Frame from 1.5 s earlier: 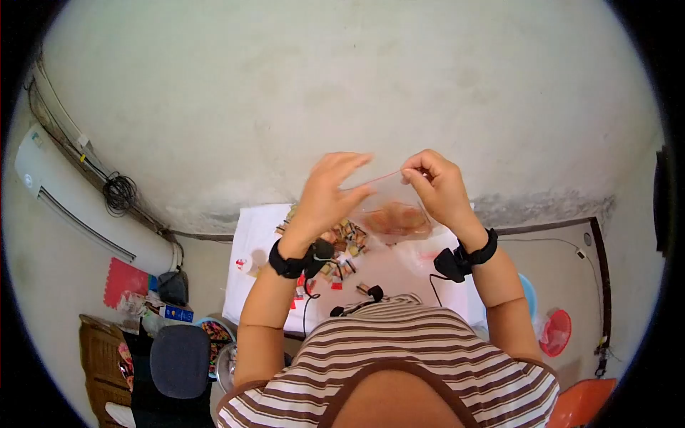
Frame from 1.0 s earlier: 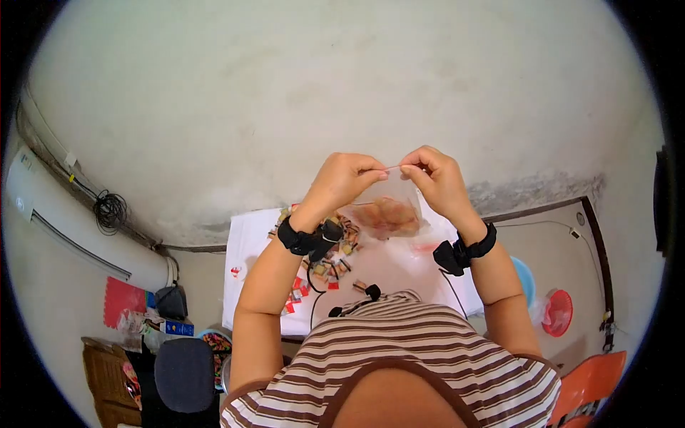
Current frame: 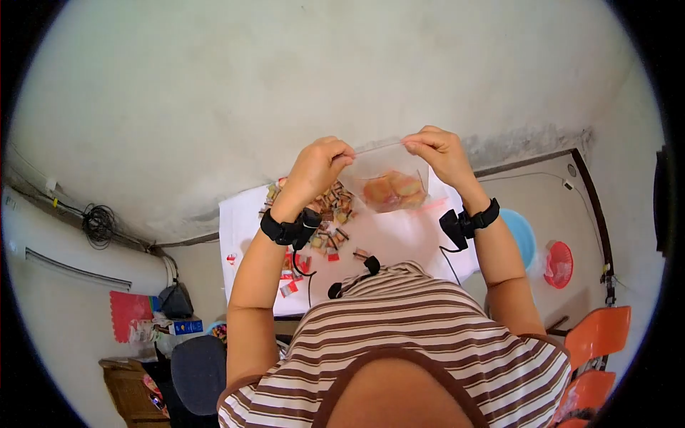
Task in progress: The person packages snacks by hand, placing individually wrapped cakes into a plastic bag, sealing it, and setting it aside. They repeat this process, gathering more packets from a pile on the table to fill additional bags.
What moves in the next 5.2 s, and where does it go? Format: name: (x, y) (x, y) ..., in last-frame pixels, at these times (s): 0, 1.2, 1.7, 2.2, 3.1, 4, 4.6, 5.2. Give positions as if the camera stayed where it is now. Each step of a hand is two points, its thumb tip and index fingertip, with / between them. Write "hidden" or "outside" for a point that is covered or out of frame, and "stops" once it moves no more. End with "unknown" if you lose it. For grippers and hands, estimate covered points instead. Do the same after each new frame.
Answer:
clear zip bag of round cakes: (391, 184) (395, 247) (396, 240) (401, 234) (300, 275) (284, 377) (283, 375) hidden
left hand: (349, 156)/(348, 153) (378, 248)/(377, 248) (374, 240)/(373, 233) (394, 247)/(397, 229) (293, 275)/(294, 272) (278, 387)/(277, 386) (270, 385)/(273, 381) (327, 271)/(327, 263)
right hand: (408, 144)/(404, 142) (411, 253)/(410, 259) (412, 239)/(413, 244) (410, 227)/(410, 231) (402, 250)/(400, 253) (368, 307)/(372, 309) (382, 292)/(385, 294) (427, 200)/(427, 195)

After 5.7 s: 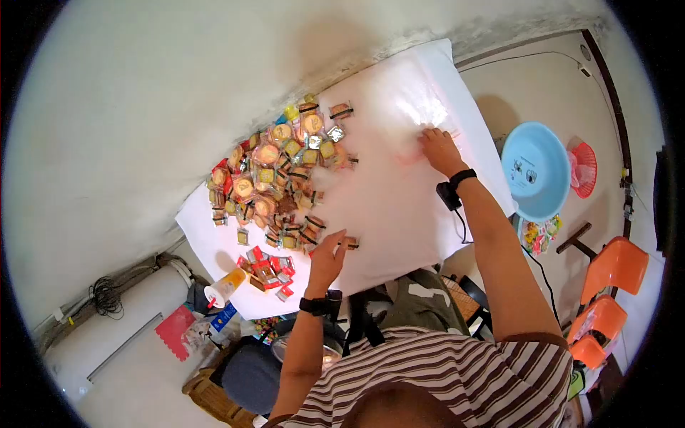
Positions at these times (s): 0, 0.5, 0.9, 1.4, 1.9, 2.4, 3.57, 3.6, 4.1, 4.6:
clear zip bag for square cakes: (423, 120) (413, 131) (364, 238) (301, 264) (282, 290) (293, 288) (343, 255) (341, 255) (360, 222) (357, 198)
left hand: (345, 242)/(343, 228) (342, 251)/(342, 238) (329, 270)/(331, 249) (300, 328)/(297, 302) (269, 324)/(278, 315) (300, 328)/(303, 322) (324, 271)/(320, 266) (323, 271)/(319, 266) (342, 233)/(341, 235) (345, 247)/(340, 232)
right hand: (427, 141)/(424, 139) (420, 138)/(414, 130) (360, 235)/(359, 230) (304, 316)/(311, 315) (277, 362)/(283, 359) (315, 338)/(320, 335) (355, 276)/(354, 273) (354, 282)/(354, 280) (376, 247)/(374, 243) (375, 226)/(374, 221)

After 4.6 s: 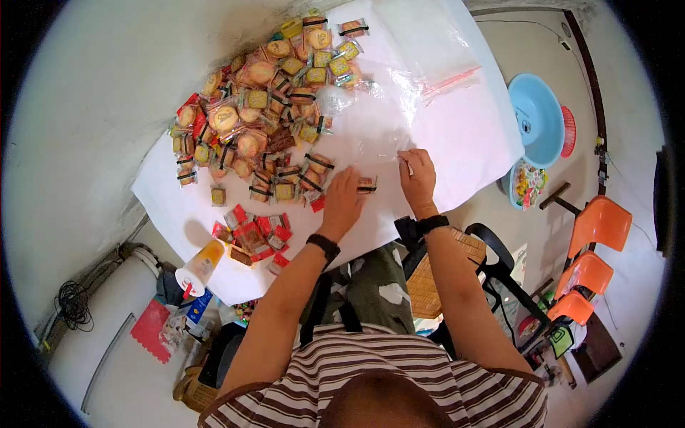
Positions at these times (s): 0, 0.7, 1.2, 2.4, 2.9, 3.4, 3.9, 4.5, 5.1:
clear zip bag for square cakes: (375, 126) (379, 138) (392, 138) (386, 131) (380, 140) (387, 134) (390, 135) (390, 135) (389, 142)
wrapped square cake: (366, 185) (372, 173) (389, 143) (417, 129) stops
wrapped square cake: (318, 165) (318, 165) (318, 165) (318, 165) (313, 157) (367, 204) (391, 145) (396, 138) (398, 130)
left hand: (361, 190)/(355, 170) (365, 181)/(361, 170) (386, 156)/(375, 136) (379, 191)/(381, 176) (321, 165)/(310, 147) (364, 202)/(362, 196) (390, 161)/(379, 137) (393, 167)/(396, 143) (389, 162)/(390, 140)
right hand: (403, 158)/(403, 151) (383, 182)/(382, 178) (392, 185)/(390, 179) (391, 178)/(393, 155) (378, 207)/(381, 194) (388, 175)/(388, 170) (397, 178)/(394, 170) (397, 181)/(393, 174) (395, 184)/(392, 177)

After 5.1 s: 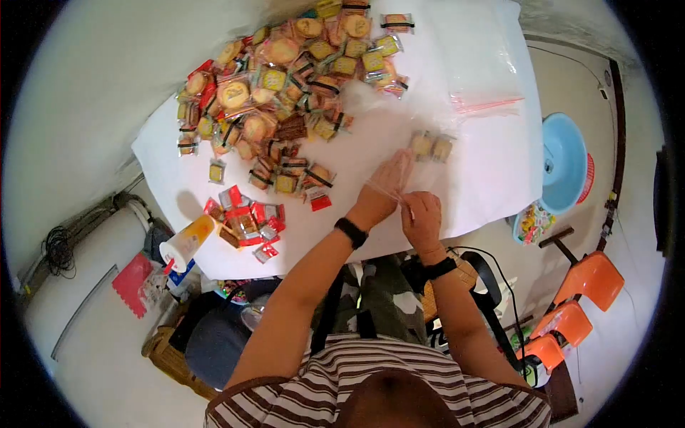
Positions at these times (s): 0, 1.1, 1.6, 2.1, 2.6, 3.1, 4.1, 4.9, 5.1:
clear zip bag for square cakes: (409, 156) (413, 150) (416, 151) (411, 154) (449, 167) (434, 160) (395, 173) (406, 169) (405, 168)
wrapped square cake: (441, 149) (441, 149) (441, 149) (441, 149) (444, 142) (448, 133) (435, 150) stops
wrapped square cake: (319, 175) (395, 191) (405, 138) (417, 128) stops
wrapped square cake: (286, 183) (286, 183) (286, 183) (286, 183) (286, 183) (286, 183) (281, 181) (370, 231) (387, 191)
left hand: (404, 178)/(411, 154) (386, 191)/(391, 188) (401, 169)/(400, 159) (374, 167)/(373, 146) (415, 156)/(422, 138) (387, 194)/(398, 180) (295, 191)/(283, 171) (361, 232)/(359, 213) (385, 192)/(385, 181)
right hand: (405, 203)/(404, 195) (403, 202)/(405, 195) (404, 206)/(408, 196) (400, 203)/(421, 187) (486, 184)/(487, 171) (468, 207)/(469, 195) (395, 213)/(395, 207) (396, 210)/(397, 204) (390, 216)/(392, 210)

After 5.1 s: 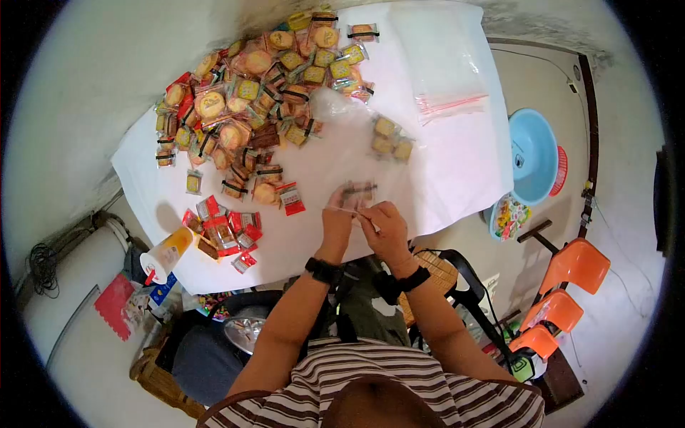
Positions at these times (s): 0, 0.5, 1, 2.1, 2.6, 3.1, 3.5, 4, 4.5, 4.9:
wrapped square cake: (359, 193) (359, 154) (364, 140) stops
wrapped square cake: (269, 172) (269, 172) (269, 172) (276, 165) (283, 184) (369, 199) (388, 171) stops
wrapped square cake: (296, 135) (296, 135) (296, 135) (296, 135) (296, 135) (296, 135) (296, 135) (296, 135) (294, 125) (289, 174)
left hand: (356, 193)/(356, 183) (358, 161)/(356, 151) (360, 177)/(362, 168) (277, 179)/(271, 157) (273, 189)/(278, 182) (362, 202)/(362, 189) (378, 175)/(375, 166) (323, 213)/(325, 201) (309, 143)/(296, 122) (272, 173)/(286, 166)

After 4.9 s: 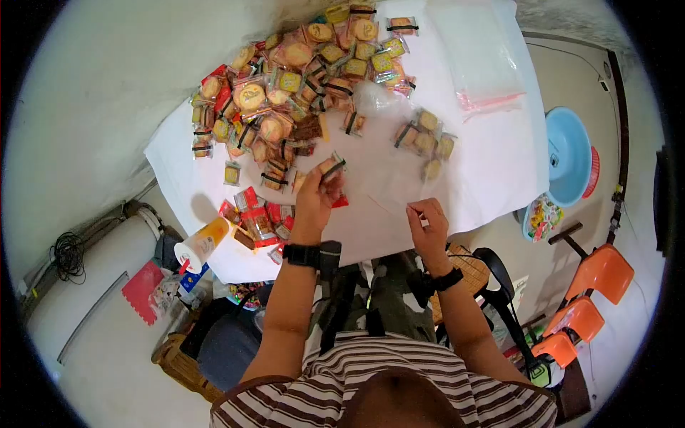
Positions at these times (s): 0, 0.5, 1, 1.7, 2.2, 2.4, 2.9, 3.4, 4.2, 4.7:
wrapped square cake: (332, 167) (385, 221) (413, 171) (417, 159) stops
wrapped square cake: (382, 62) (382, 62) (382, 62) (382, 62) (385, 63) (386, 98) (382, 210) (408, 173) (394, 153) (395, 155)
left hand: (315, 166)/(328, 159) (381, 235)/(387, 218) (412, 184)/(418, 164) (384, 221)/(389, 211) (398, 66)/(383, 50) (399, 62)/(381, 49) (387, 221)/(380, 196) (415, 175)/(405, 162) (408, 181)/(402, 156) (357, 185)/(356, 176)

